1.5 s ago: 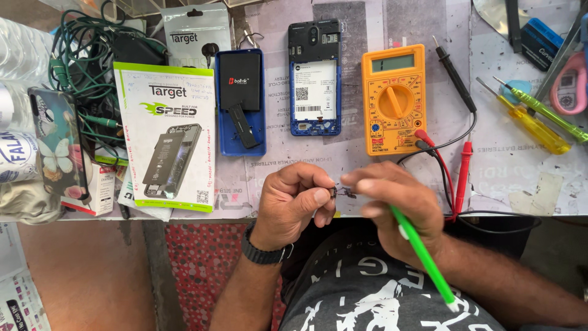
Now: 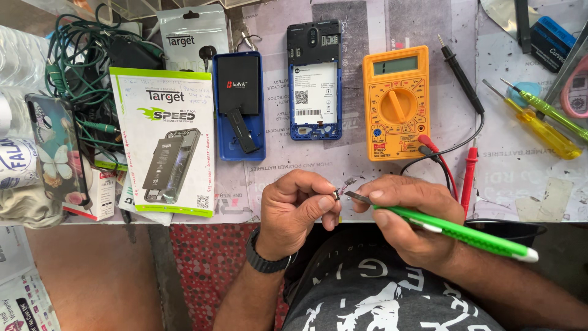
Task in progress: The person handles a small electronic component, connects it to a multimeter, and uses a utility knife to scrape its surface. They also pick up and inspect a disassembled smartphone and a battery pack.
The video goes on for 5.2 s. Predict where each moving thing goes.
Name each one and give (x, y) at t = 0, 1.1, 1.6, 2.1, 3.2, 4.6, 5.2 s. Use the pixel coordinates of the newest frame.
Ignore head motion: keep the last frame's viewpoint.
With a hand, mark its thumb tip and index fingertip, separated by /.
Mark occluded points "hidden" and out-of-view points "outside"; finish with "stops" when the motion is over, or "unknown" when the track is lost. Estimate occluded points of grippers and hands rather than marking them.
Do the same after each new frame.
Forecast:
green utility knife: (446, 228) (440, 231) (439, 235) (438, 238) (440, 228) (439, 197) (437, 187)
right hand: (380, 215)/(372, 196) (364, 214)/(368, 206) (362, 213)/(367, 206) (361, 211)/(368, 205) (364, 210)/(369, 200) (368, 203)/(373, 194) (369, 204)/(369, 194)

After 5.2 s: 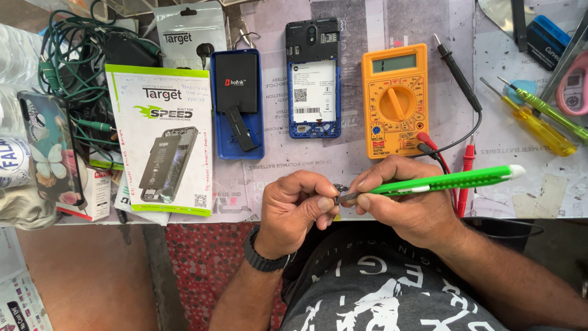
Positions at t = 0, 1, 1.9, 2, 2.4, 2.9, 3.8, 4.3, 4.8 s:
green utility knife: (434, 184) (424, 261) (452, 222) (451, 219) (437, 246) (433, 247) (427, 252) (417, 275) (442, 256)
right hand: (366, 201)/(365, 191) (356, 228)/(357, 218) (378, 200)/(388, 192) (377, 200)/(384, 190) (366, 224)/(370, 201) (355, 222)/(369, 207) (356, 219)/(363, 204) (355, 232)/(359, 222) (362, 221)/(374, 207)

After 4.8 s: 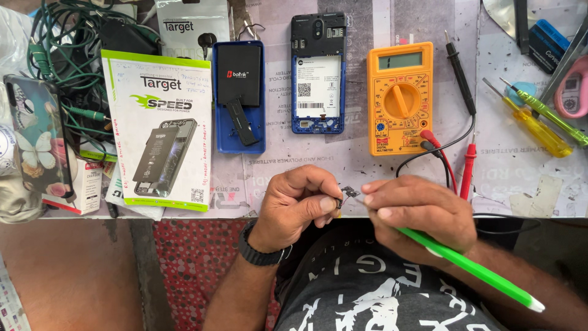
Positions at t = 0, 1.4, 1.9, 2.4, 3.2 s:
green utility knife: (450, 256) (452, 234) (461, 221) (453, 219) (451, 230)
right hand: (367, 219)/(382, 206) (373, 204)/(391, 197) (377, 199)/(380, 190) (369, 202)/(375, 196) (360, 206)/(373, 204)

